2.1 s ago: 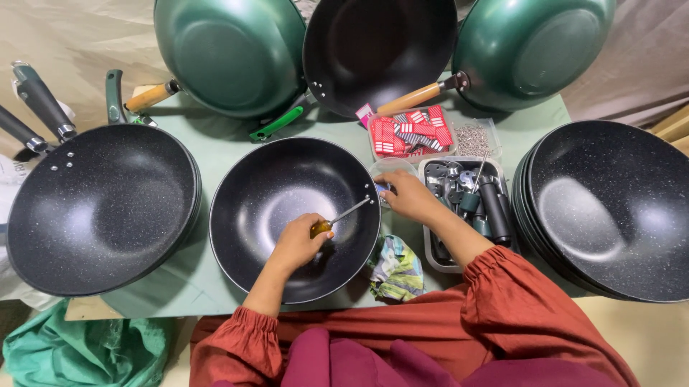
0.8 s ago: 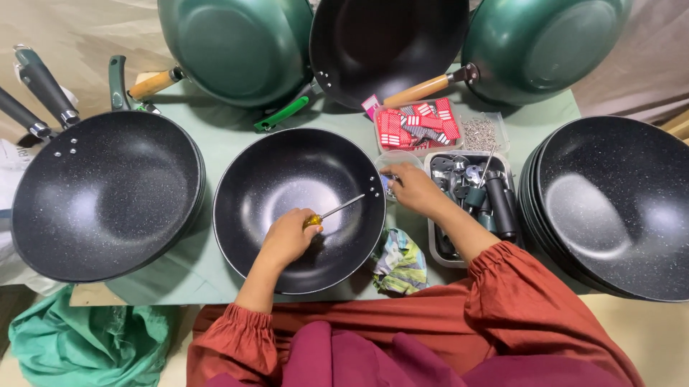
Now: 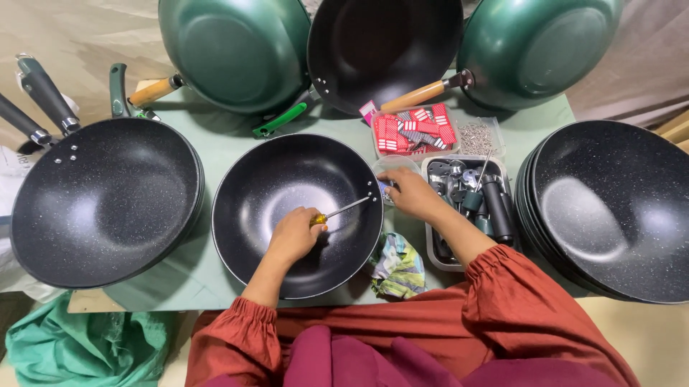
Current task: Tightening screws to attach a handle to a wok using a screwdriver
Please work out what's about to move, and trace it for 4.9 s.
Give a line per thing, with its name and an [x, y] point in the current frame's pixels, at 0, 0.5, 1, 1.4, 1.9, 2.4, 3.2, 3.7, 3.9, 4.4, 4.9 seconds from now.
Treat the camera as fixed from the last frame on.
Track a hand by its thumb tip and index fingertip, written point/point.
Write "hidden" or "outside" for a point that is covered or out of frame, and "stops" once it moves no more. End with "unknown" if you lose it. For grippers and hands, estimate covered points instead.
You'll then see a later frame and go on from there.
right hand: [386, 189]/[377, 177] [385, 190]/[377, 178] [385, 190]/[377, 178] [386, 189]/[379, 179] [389, 199]/[390, 198] stops

